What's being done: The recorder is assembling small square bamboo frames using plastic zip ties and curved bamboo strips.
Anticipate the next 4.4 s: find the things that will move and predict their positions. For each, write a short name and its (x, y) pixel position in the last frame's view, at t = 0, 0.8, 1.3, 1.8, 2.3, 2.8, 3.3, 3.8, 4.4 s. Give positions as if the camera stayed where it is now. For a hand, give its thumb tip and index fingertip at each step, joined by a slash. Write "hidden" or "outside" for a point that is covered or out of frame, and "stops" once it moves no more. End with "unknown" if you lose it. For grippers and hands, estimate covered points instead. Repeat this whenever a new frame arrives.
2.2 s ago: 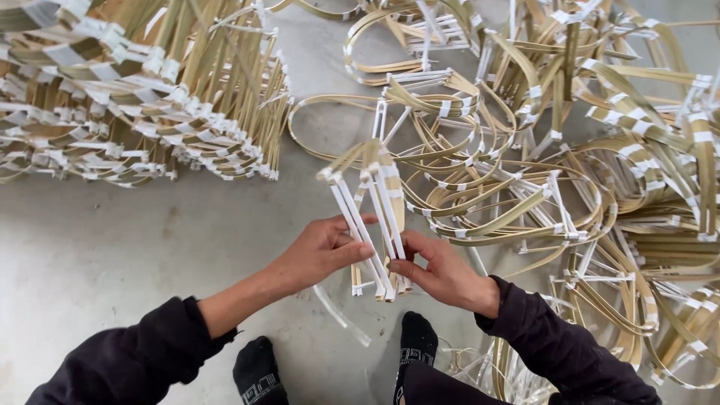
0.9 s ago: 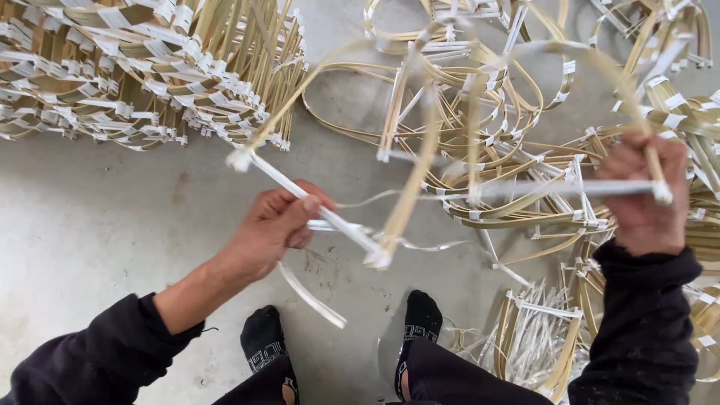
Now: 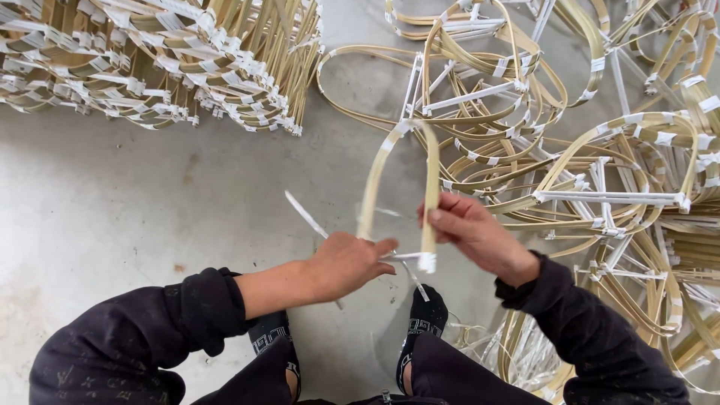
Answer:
arched bamboo frame with white crossbar: (399, 197) (435, 210) (435, 211) (388, 227) (363, 228) (363, 236) (367, 227) stops
arched bamboo frame with white crossbar: (366, 88) (366, 88) (366, 88) (366, 88) (366, 88) (366, 88) (343, 123) (370, 220) (385, 192)
translucent white plastic tie strip: (377, 253) (394, 187) (397, 197) (387, 221) (368, 229) (365, 239) (365, 239) (348, 231) (362, 233)
translucent white plastic tie strip: (377, 211) (388, 180) (389, 184) (390, 216) (369, 222) (362, 222) stops
left hand: (391, 271)/(376, 257) (347, 194)/(373, 189) (364, 200)/(377, 197) (344, 225)/(351, 220) (326, 226)/(319, 218) (324, 253)/(331, 221) (334, 249)/(324, 217) (279, 181)/(267, 179) (339, 154)/(349, 131)
right hand: (437, 212)/(421, 210) (506, 295)/(503, 301) (495, 208)/(469, 164) (434, 229)/(431, 238) (445, 246)/(449, 246) (399, 185)/(395, 159) (386, 166)/(383, 161) (426, 227)/(417, 219) (447, 204)/(438, 201)

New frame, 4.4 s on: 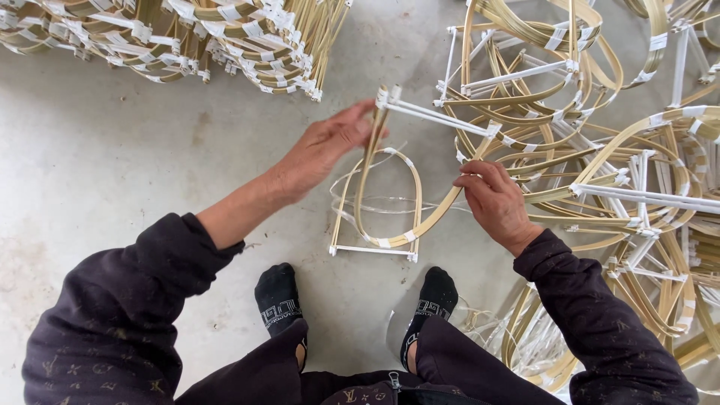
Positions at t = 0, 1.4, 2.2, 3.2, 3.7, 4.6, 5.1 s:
arched bamboo frame with white crossbar: (416, 169) (396, 203) (383, 215) (383, 215) (383, 215) (383, 215) hidden
arched bamboo frame with white crossbar: hidden hidden hidden (587, 85) (645, 74) (385, 214) (375, 209)
translucent white plastic tie strip: (377, 210) (377, 210) (363, 203) (367, 199) (370, 205) stops
translucent white plastic tie strip: (380, 198) (380, 198) (369, 196) (373, 194) (305, 180) stops
left hand: (364, 123)/(374, 100) (344, 151)/(353, 164) (301, 185)/(302, 186) (296, 178)/(300, 177) (302, 177)/(300, 165) (328, 185)/(331, 187) (334, 214)/(335, 182)
right hand: (468, 187)/(459, 183) (443, 212)/(433, 205) (434, 210)/(432, 201) (669, 65)/(642, 66) (626, 121)/(643, 104) (428, 262)/(427, 254) (426, 148)/(415, 127)

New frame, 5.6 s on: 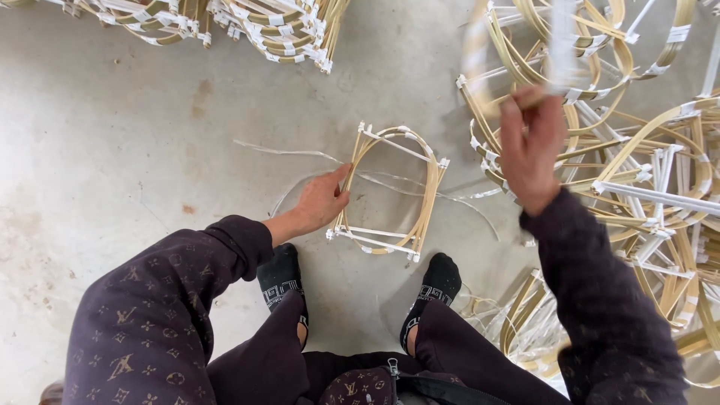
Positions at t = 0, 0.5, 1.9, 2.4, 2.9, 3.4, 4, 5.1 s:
arched bamboo frame with white crossbar: (518, 45) (388, 204) hidden hidden hidden hidden hidden hidden
arched bamboo frame with white crossbar: hidden hidden hidden (655, 25) (424, 168) (401, 193) (401, 193) hidden
arched bamboo frame with white crossbar: hidden hidden hidden hidden hidden (544, 104) (577, 117) (394, 206)
left hand: (345, 195)/(348, 163) (351, 174)/(342, 159) (346, 169)/(341, 154) (362, 181)/(358, 154) (383, 154)/(382, 145) (357, 181)/(354, 151) (358, 155)/(351, 135) (366, 177)/(379, 150)
right hand: (509, 102)/(516, 96) (479, 163)/(482, 146) (489, 90)/(506, 65) (674, 43)/(661, 52) (496, 201)/(457, 209) (542, 145)/(550, 133) outside (656, 87)/(652, 75)

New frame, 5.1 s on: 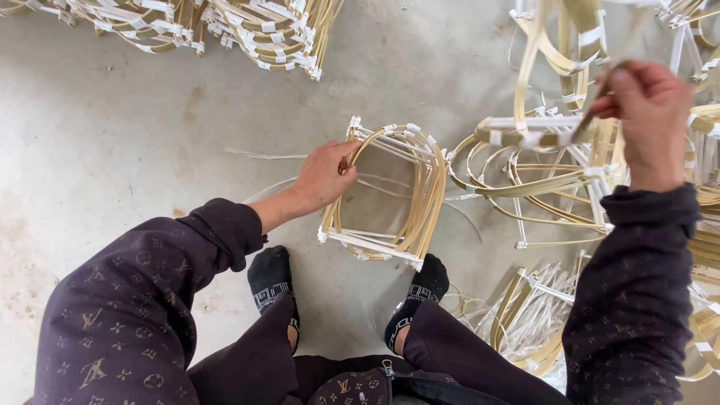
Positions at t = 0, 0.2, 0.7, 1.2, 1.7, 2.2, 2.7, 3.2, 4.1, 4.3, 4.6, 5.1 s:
arched bamboo frame with white crossbar: (574, 73) (616, 87) (521, 166) (414, 192) (400, 196) (424, 242) (424, 242) (424, 242) (424, 242) (424, 242) hidden hidden
arched bamboo frame with white crossbar: hidden hidden (510, 74) (466, 92) (467, 73) (472, 36) (498, 112) (521, 112) (355, 121) (390, 116) (411, 177) (454, 195)
arched bamboo frame with white crossbar: hidden hidden (510, 60) (466, 82) (467, 59) (491, 27) (527, 113) (559, 124) outside outside hidden hidden
left hand: (352, 170)/(365, 143) (356, 170)/(358, 140) (357, 154)/(358, 147) (354, 170)/(348, 157) (361, 157)/(353, 129) (465, 16)/(478, 6) (503, 170)/(504, 161) (500, 200)/(503, 191) (372, 109)/(381, 48) (351, 87)/(351, 21) (368, 132)/(372, 101) (388, 191)/(414, 174)
right hand: (617, 75)/(613, 64) (656, 81)/(667, 79) (591, 158)/(573, 156) (464, 200)/(451, 207) (505, 85)/(521, 55) (480, 164)/(520, 137) (523, 173)/(516, 146) (538, 186)/(528, 161) outside outside (684, 172)/(667, 164) (511, 238)/(521, 215)

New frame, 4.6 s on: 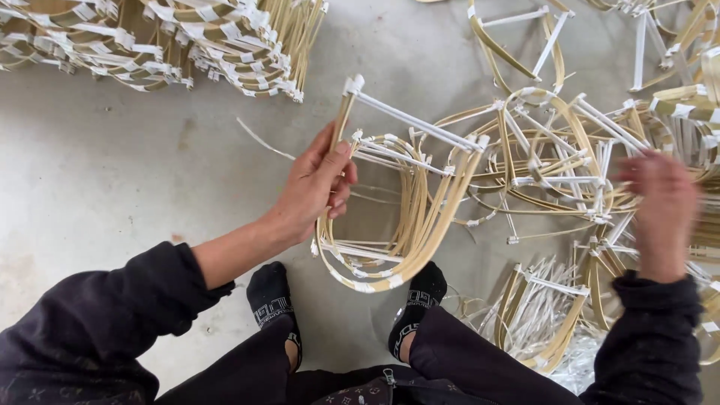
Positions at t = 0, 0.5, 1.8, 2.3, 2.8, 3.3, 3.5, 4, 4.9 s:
arched bamboo frame with white crossbar: (394, 186) (434, 198) (380, 214) hidden hidden hidden hidden hidden hidden
arched bamboo frame with white crossbar: hidden hidden (571, 92) (391, 216) (400, 204) (401, 204) (399, 207) (399, 213) (397, 218)
stack of arched bamboo frames: (377, 205) (377, 205) (377, 205) (377, 205) (383, 205) (388, 203) (386, 206) (387, 211) (388, 215)
left hand: (343, 146)/(348, 119) (365, 198)/(386, 180) (345, 203)/(338, 155) (344, 171)/(343, 161) (334, 167)/(326, 155) (335, 185)/(356, 196) (335, 182)/(354, 189) (333, 182)/(350, 192) (333, 188)/(356, 201)
right hand: (651, 158)/(636, 152) (491, 234)/(497, 212) (625, 119)/(631, 115) (445, 212)/(448, 190) (475, 200)/(457, 188) (444, 187)/(420, 195) (440, 198)/(418, 203) (441, 205)/(420, 209) (438, 200)/(416, 205)

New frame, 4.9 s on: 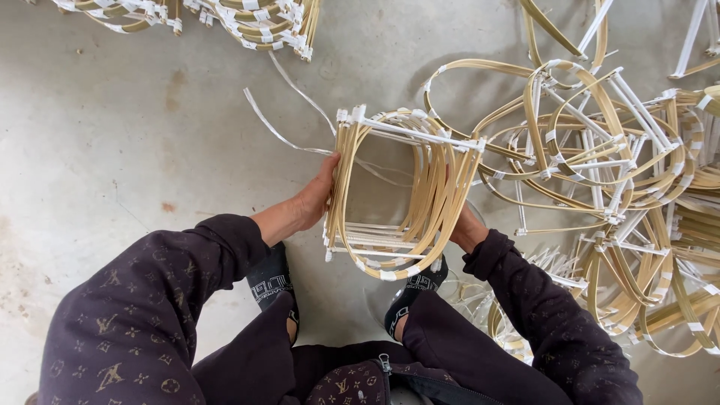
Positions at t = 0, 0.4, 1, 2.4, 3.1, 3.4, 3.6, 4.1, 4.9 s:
translucent white plastic tie strip: (283, 139) (283, 139) (264, 156) (333, 180) (354, 182) (375, 230) (377, 215) hidden (505, 182)
left hand: (336, 154)/(359, 168) (337, 152)/(353, 164) (305, 171)/(308, 171) (314, 175)/(319, 179) (318, 174)/(323, 176) (317, 170)/(326, 169) (320, 167)/(326, 169) (355, 183)/(362, 178) (361, 167)/(361, 179)
right hand: (447, 175)/(421, 178) (448, 173)/(422, 175) (528, 156)/(517, 145) (378, 182)/(391, 182) (369, 183)/(355, 184) (385, 189)/(362, 179) (380, 194)/(368, 180) (360, 203)/(355, 189) (623, 331)/(496, 305)

